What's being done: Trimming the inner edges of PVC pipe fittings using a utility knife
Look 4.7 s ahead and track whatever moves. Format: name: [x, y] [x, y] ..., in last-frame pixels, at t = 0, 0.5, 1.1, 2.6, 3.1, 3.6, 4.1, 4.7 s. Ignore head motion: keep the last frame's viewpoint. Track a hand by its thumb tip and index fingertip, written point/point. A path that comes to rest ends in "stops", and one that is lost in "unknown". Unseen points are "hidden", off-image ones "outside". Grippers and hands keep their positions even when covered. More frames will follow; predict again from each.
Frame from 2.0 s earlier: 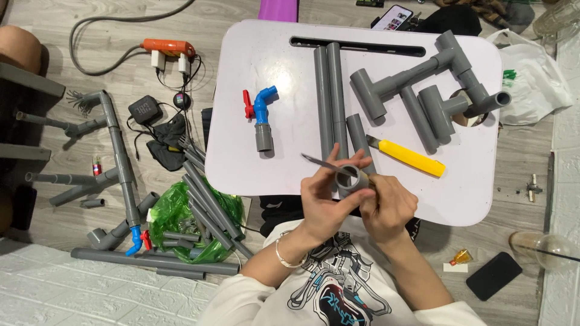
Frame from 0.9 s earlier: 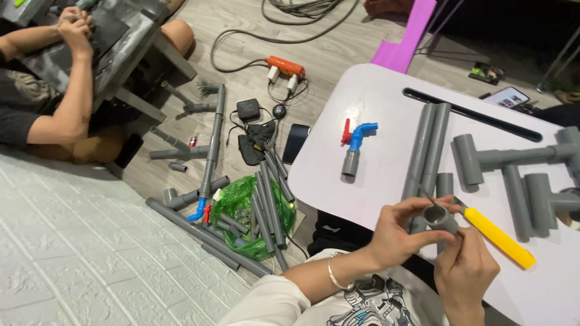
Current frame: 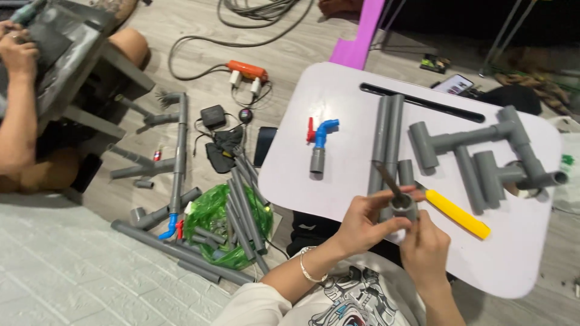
short gray PVC coupling: [403, 208] [411, 220] [399, 200] [405, 216] [391, 210] [393, 217] [398, 207] [400, 220]
long dark metal file: [392, 187] [399, 203] [380, 178] [389, 205] [374, 192] [378, 201] [384, 191] [386, 207]
left hand: [408, 219]/[414, 194] [412, 239]/[431, 216] [417, 216]/[412, 188] [410, 236]/[428, 216] [396, 232]/[391, 195] [389, 231]/[399, 207] [393, 219]/[405, 197] [395, 236]/[421, 222]
right hand: [413, 219]/[411, 222] [396, 233]/[397, 260] [413, 212]/[408, 219] [396, 230]/[393, 256] [406, 222]/[396, 233] [392, 227]/[396, 257] [395, 227]/[387, 247] [384, 235]/[382, 264]

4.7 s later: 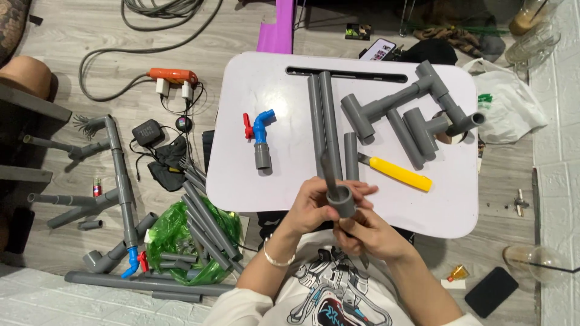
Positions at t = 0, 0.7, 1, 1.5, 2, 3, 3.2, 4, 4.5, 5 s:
short gray PVC coupling: [342, 201] [346, 175] [348, 191] [347, 181] [343, 180] [346, 182] [358, 210] [352, 189] [349, 201] [332, 176]
long dark metal file: [333, 188] [329, 161] [337, 178] [335, 166] [332, 162] [339, 166] [350, 199] [343, 173] [340, 187] [316, 161]
left hand: [339, 219]/[363, 197] [360, 188]/[352, 168] [352, 203]/[363, 180] [348, 193]/[353, 173] [361, 193]/[354, 174] [366, 197]/[362, 169] [355, 232]/[380, 204] [370, 201]/[364, 174] [351, 222]/[353, 187] [350, 184]/[341, 168]
right hand: [337, 216]/[342, 244] [369, 180]/[366, 186] [350, 204]/[354, 230] [350, 198]/[346, 222] [355, 192]/[356, 211] [358, 190]/[363, 214] [356, 231]/[351, 230] [364, 193]/[367, 213] [350, 213]/[353, 239] [352, 182]/[355, 193]

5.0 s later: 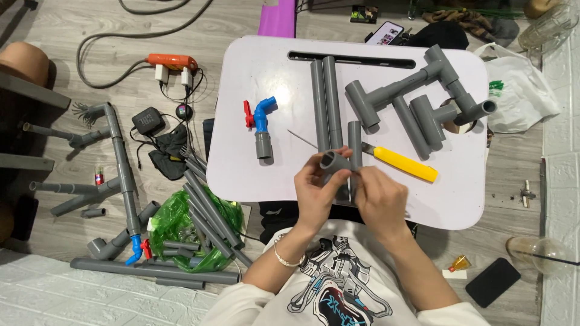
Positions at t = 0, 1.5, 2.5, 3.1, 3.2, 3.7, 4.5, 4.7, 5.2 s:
short gray PVC coupling: [335, 165] [345, 198] [340, 176] [348, 189] [358, 192] [354, 191] [346, 175] [354, 178] [345, 168]
long dark metal file: [319, 149] [336, 183] [331, 158] [347, 180] [354, 181] [354, 187] [335, 163] [344, 161] [336, 155]
left hand: [354, 173]/[345, 157] [345, 211]/[364, 189] [355, 181]/[352, 159] [374, 204]/[363, 171] [379, 210]/[370, 177] [374, 212]/[369, 178] [363, 191]/[362, 162] [370, 189]/[366, 162] [364, 179]/[360, 153]
right hand: [355, 171]/[358, 182] [343, 204]/[337, 216] [349, 179]/[348, 200] [356, 194]/[353, 207] [359, 196]/[354, 206] [363, 211]/[353, 201] [354, 187]/[354, 205] [355, 188]/[356, 206] [360, 183]/[358, 201]

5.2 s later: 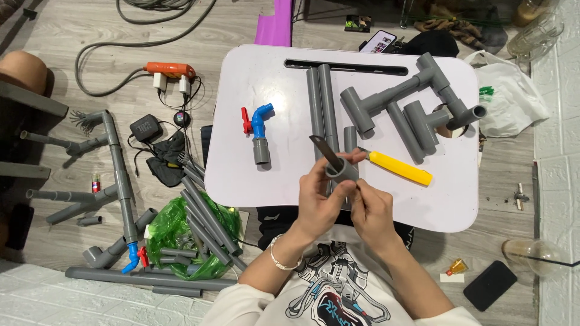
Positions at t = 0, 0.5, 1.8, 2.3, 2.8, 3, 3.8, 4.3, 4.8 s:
short gray PVC coupling: [342, 172] [343, 183] [339, 186] [334, 177] [339, 189] [342, 182] [350, 206] [347, 180] [349, 182]
long dark metal file: [333, 160] [334, 168] [330, 173] [319, 166] [330, 176] [334, 170] [344, 188] [340, 167] [342, 168]
left hand: [360, 182]/[356, 157] [341, 197]/[365, 176] [335, 206]/[350, 173] [355, 188]/[346, 169] [333, 210]/[358, 184] [343, 198]/[344, 172] [345, 222]/[372, 199] [357, 195]/[356, 168] [357, 201]/[366, 181]
right hand: [357, 187]/[355, 205] [341, 204]/[345, 231] [340, 205]/[341, 235] [352, 183]/[352, 195] [339, 209]/[347, 239] [343, 201]/[347, 231] [341, 216]/[342, 234] [346, 190]/[348, 216] [345, 197]/[346, 221]

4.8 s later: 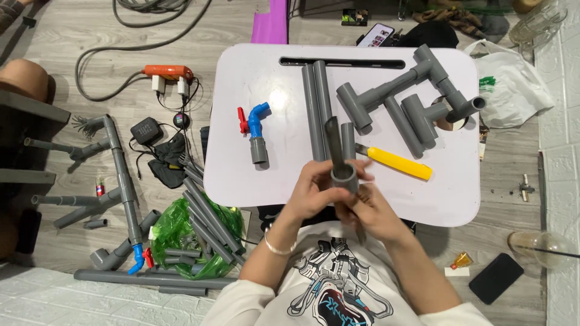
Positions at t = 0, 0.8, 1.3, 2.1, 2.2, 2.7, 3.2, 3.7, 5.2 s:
short gray PVC coupling: [344, 179] [335, 175] [337, 183] [337, 137] [334, 131] [345, 157] [348, 138] [347, 143] [341, 161]
long dark metal file: [339, 165] [322, 164] [330, 169] [327, 123] [323, 113] [342, 164] [343, 126] [341, 130] [347, 182]
left hand: [353, 197]/[363, 178] [354, 186]/[351, 155] [352, 201]/[359, 173] [349, 147]/[351, 125] [352, 140]/[349, 122] [341, 171]/[377, 152] [353, 151]/[351, 119] [360, 156]/[352, 128] [341, 181]/[363, 153]
right hand: [343, 194]/[345, 218] [345, 180]/[347, 196] [339, 192]/[340, 214] [352, 154]/[350, 168] [355, 147]/[357, 157] [344, 177]/[351, 209] [349, 158]/[348, 181] [355, 161]/[357, 182] [343, 186]/[345, 216]

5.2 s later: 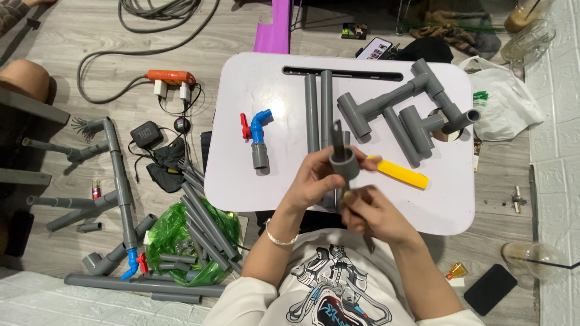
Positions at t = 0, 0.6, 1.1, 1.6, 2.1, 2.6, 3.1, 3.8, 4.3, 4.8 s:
short gray PVC coupling: [344, 164] [348, 161] [351, 164] [350, 163] [337, 165] [337, 184] [339, 172] [332, 188] [330, 165] [326, 169]
long dark metal file: [348, 186] [360, 178] [357, 186] [355, 186] [348, 173] [342, 205] [345, 182] [336, 208] [339, 182] [337, 189]
left hand: [345, 183]/[365, 157] [347, 180]/[357, 145] [353, 180]/[361, 145] [349, 177]/[353, 149] [353, 178]/[344, 154] [326, 202]/[357, 178] [340, 183]/[348, 158] [315, 201]/[352, 185] [326, 170]/[338, 150] [330, 174]/[345, 159]
right hand: [344, 190]/[345, 219] [362, 187]/[357, 181] [355, 189]/[346, 204] [358, 194]/[346, 205] [357, 182]/[350, 187] [346, 212]/[344, 229] [351, 193]/[344, 205] [337, 215]/[335, 235] [340, 188]/[333, 197] [335, 192]/[328, 205]

